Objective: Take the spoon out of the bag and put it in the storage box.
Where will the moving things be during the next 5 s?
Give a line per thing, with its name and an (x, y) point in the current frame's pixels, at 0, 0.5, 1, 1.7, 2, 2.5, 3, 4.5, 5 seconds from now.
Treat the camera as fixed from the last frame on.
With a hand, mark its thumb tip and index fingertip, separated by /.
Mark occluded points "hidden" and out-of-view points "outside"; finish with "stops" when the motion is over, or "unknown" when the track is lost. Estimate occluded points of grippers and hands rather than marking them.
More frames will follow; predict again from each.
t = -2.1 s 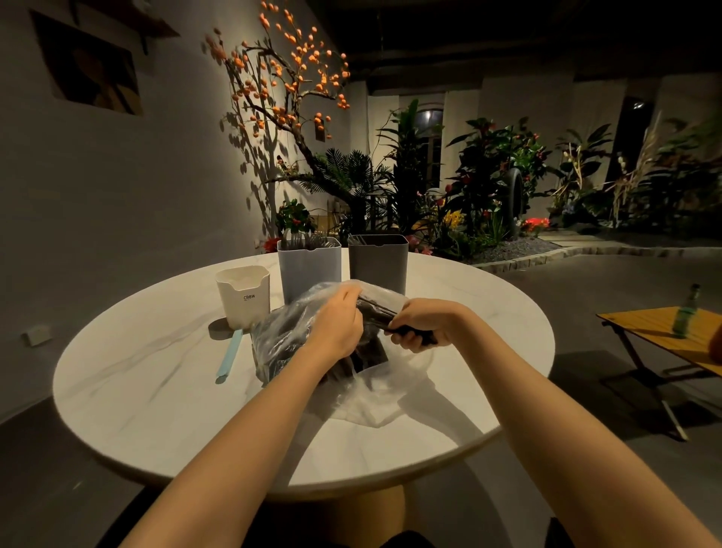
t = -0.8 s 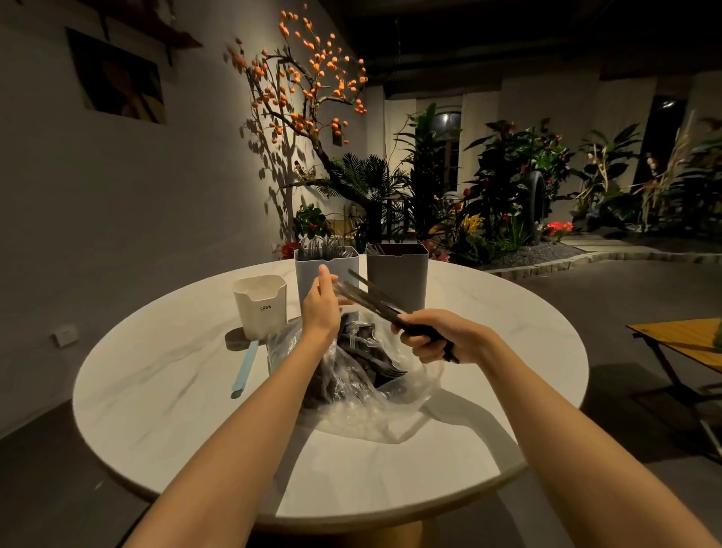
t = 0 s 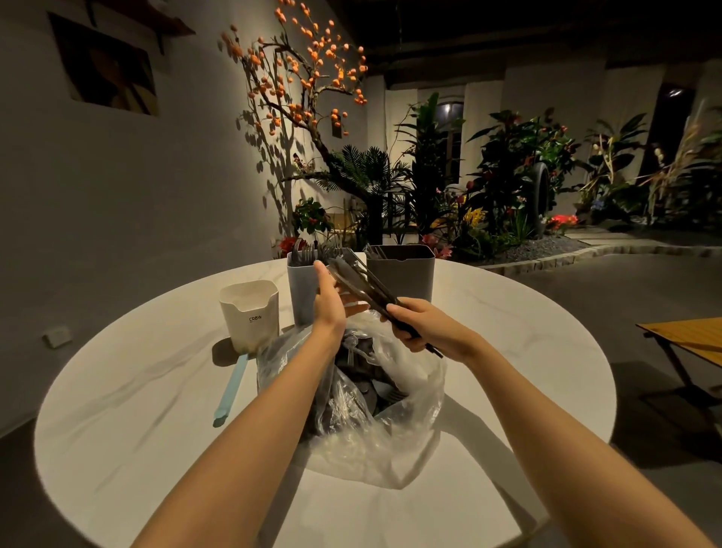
bunch of dark plastic knives: (378, 299) (380, 297) (382, 312) (374, 314) (371, 315) (361, 327) (355, 330) (375, 336) (373, 333)
left hand: (316, 256)/(354, 277) (377, 287)/(387, 299) (379, 295)/(394, 305) (367, 293)/(383, 302) (365, 291)/(373, 306) (347, 288)/(370, 302) (363, 296)/(365, 297) (379, 298)/(399, 306) (367, 292)/(387, 311)
right hand: (385, 308)/(385, 324) (382, 305)/(377, 317) (385, 319)/(374, 326) (387, 326)/(375, 335) (384, 326)/(372, 342) (395, 316)/(401, 322) (411, 309)/(420, 304) (376, 311)/(383, 328) (390, 307)/(383, 325)

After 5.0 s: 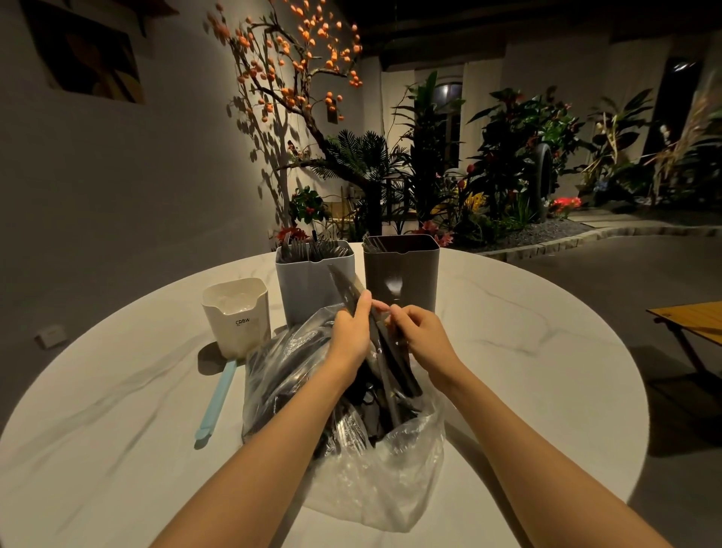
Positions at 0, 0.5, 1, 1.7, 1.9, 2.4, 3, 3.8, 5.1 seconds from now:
bunch of dark plastic knives: (373, 337) (346, 324) (343, 312) (367, 308) (364, 299) (364, 254) (347, 206) (374, 229) hidden
dark plastic fork: (400, 319) (402, 319) (441, 297) (410, 317) (402, 310) (403, 268) (412, 226) (417, 231) (373, 233)
left hand: (366, 291)/(388, 312) (309, 282)/(330, 302) (315, 281)/(344, 294) (364, 286)/(384, 289) (367, 281)/(380, 290) (360, 223)/(369, 248) (336, 184)/(368, 194) (400, 231)/(376, 220) (375, 217)/(373, 234)
right hand: (392, 307)/(385, 327) (386, 314)/(383, 329) (432, 297)/(415, 299) (407, 309)/(401, 324) (400, 300)/(386, 316) (401, 270)/(386, 279) (414, 224)/(395, 231) (419, 229)/(401, 235) (374, 230)/(359, 250)

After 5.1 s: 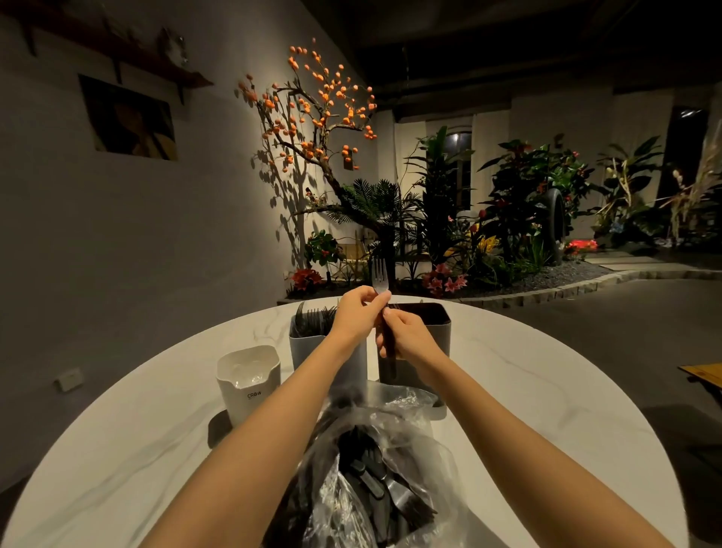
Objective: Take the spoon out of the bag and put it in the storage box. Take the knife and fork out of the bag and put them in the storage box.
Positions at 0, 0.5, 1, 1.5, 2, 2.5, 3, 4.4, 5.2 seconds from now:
clear plastic bag of cutlery: (370, 477) (370, 477) (370, 477) (370, 477) (370, 477) (370, 477) (359, 482) (368, 491) (371, 493)
dark plastic fork: (385, 307) (313, 286) hidden hidden hidden hidden hidden hidden hidden
left hand: (386, 291)/(384, 306) (310, 269)/(318, 272) (336, 305)/(332, 290) (343, 302)/(352, 317) (357, 337)/(365, 365) (375, 401)/(378, 423) (367, 435)/(376, 433) (367, 440)/(379, 441) (375, 436)/(386, 440)
right hand: (385, 306)/(371, 326) (374, 318)/(362, 329) (371, 324)/(358, 334) (372, 326)/(360, 335) (381, 348)/(371, 360) (387, 434)/(375, 435) (436, 445)/(420, 442) (406, 461)/(421, 474) (408, 460)/(413, 460)

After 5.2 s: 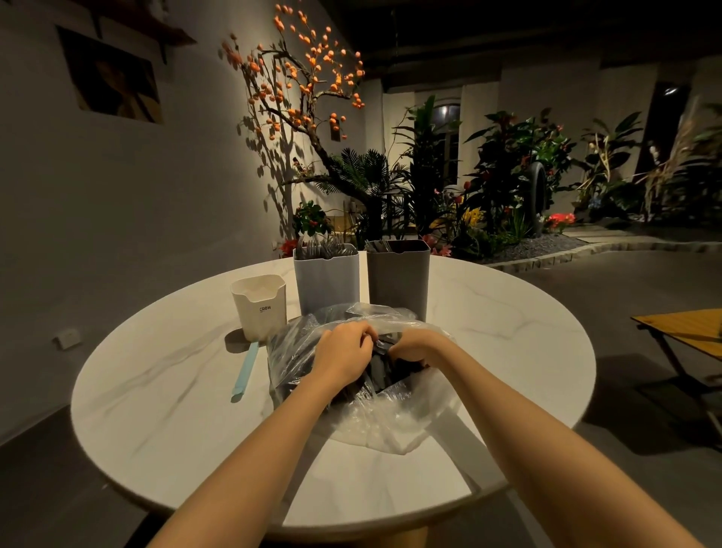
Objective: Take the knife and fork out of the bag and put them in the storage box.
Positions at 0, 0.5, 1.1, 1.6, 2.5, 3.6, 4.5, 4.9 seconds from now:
bunch of dark plastic knives: hidden (401, 345) (426, 347) (431, 356) (415, 327) (392, 307) (365, 308) (365, 310)
dark plastic knife: hidden hidden hidden hidden (414, 288) (407, 276) (396, 298) (381, 294)
left hand: (367, 331)/(375, 336) (374, 335)/(381, 338) (384, 312)/(388, 325) (360, 284)/(369, 306) (336, 281)/(357, 302) (379, 291)/(390, 295) (366, 287)/(379, 294) (383, 293)/(378, 302)
right hand: (393, 350)/(397, 353) (397, 342)/(394, 345) (421, 346)/(420, 358) (430, 359)/(432, 366) (415, 329)/(415, 332) (393, 301)/(383, 305) (398, 318)/(393, 319) (384, 323)/(388, 319)

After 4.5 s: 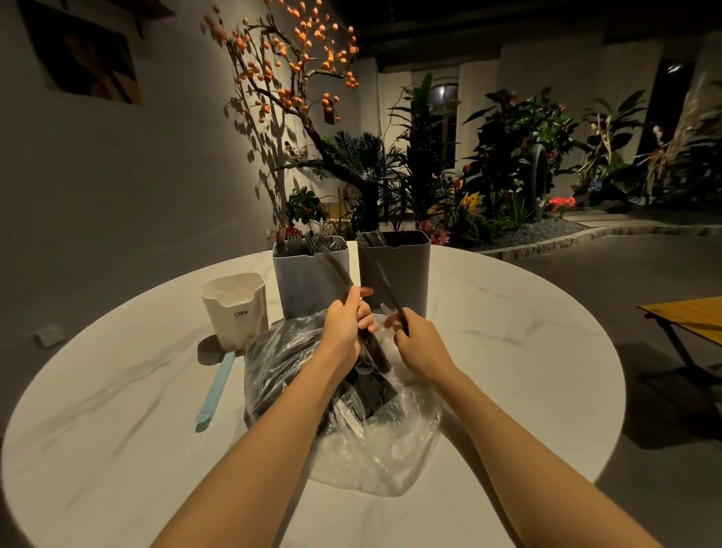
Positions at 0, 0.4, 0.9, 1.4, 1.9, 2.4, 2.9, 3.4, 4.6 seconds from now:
bunch of dark plastic knives: (357, 313) (356, 316) (336, 313) (353, 325) (362, 325) (374, 327) (376, 331) (379, 332) (356, 318)
dark plastic fork: hidden hidden hidden (421, 301) (416, 335) (396, 327) (411, 344) stops
dark plastic knife: (393, 299) (376, 295) (412, 316) (451, 312) (427, 318) (404, 322) hidden hidden hidden
left hand: (358, 288)/(372, 296) (377, 295)/(371, 306) (351, 290)/(350, 303) (374, 302)/(372, 310) (365, 299)/(372, 307) (382, 297)/(396, 312) (380, 295)/(400, 298) (384, 292)/(405, 302) (347, 285)/(359, 297)
right hand: (395, 323)/(390, 323) (379, 329)/(383, 324) (393, 310)/(387, 326) (440, 293)/(423, 296) (423, 291)/(404, 317) (389, 297)/(393, 341) (373, 322)/(383, 344) (375, 319)/(392, 347) (383, 316)/(388, 346)

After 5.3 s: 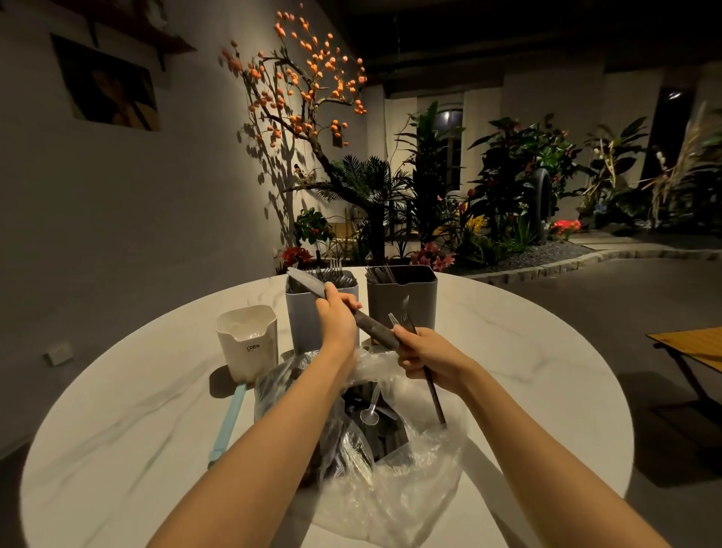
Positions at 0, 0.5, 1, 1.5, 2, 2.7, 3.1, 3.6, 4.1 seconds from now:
bunch of dark plastic knives: (344, 308) (349, 283) (364, 266) (364, 240) (374, 260) hidden hidden hidden hidden
dark plastic fork: (424, 362) (425, 341) (435, 318) (441, 301) (434, 283) (425, 293) (388, 273) (319, 264) (294, 249)
left hand: (327, 284)/(345, 297) (336, 259)/(358, 275) (360, 252)/(375, 262) (361, 229)/(377, 238) (385, 263)/(371, 274) (380, 244)/(384, 253) (393, 256)/(384, 263) (311, 244)/(312, 249) (258, 225)/(261, 222)
right hand: (392, 326)/(394, 347) (387, 299)/(368, 322) (408, 276)/(393, 299) (432, 263)/(413, 277) (426, 260)/(409, 270) (410, 262)/(396, 276) (381, 278)/(378, 286) (338, 286)/(343, 306) (364, 263)/(353, 286)

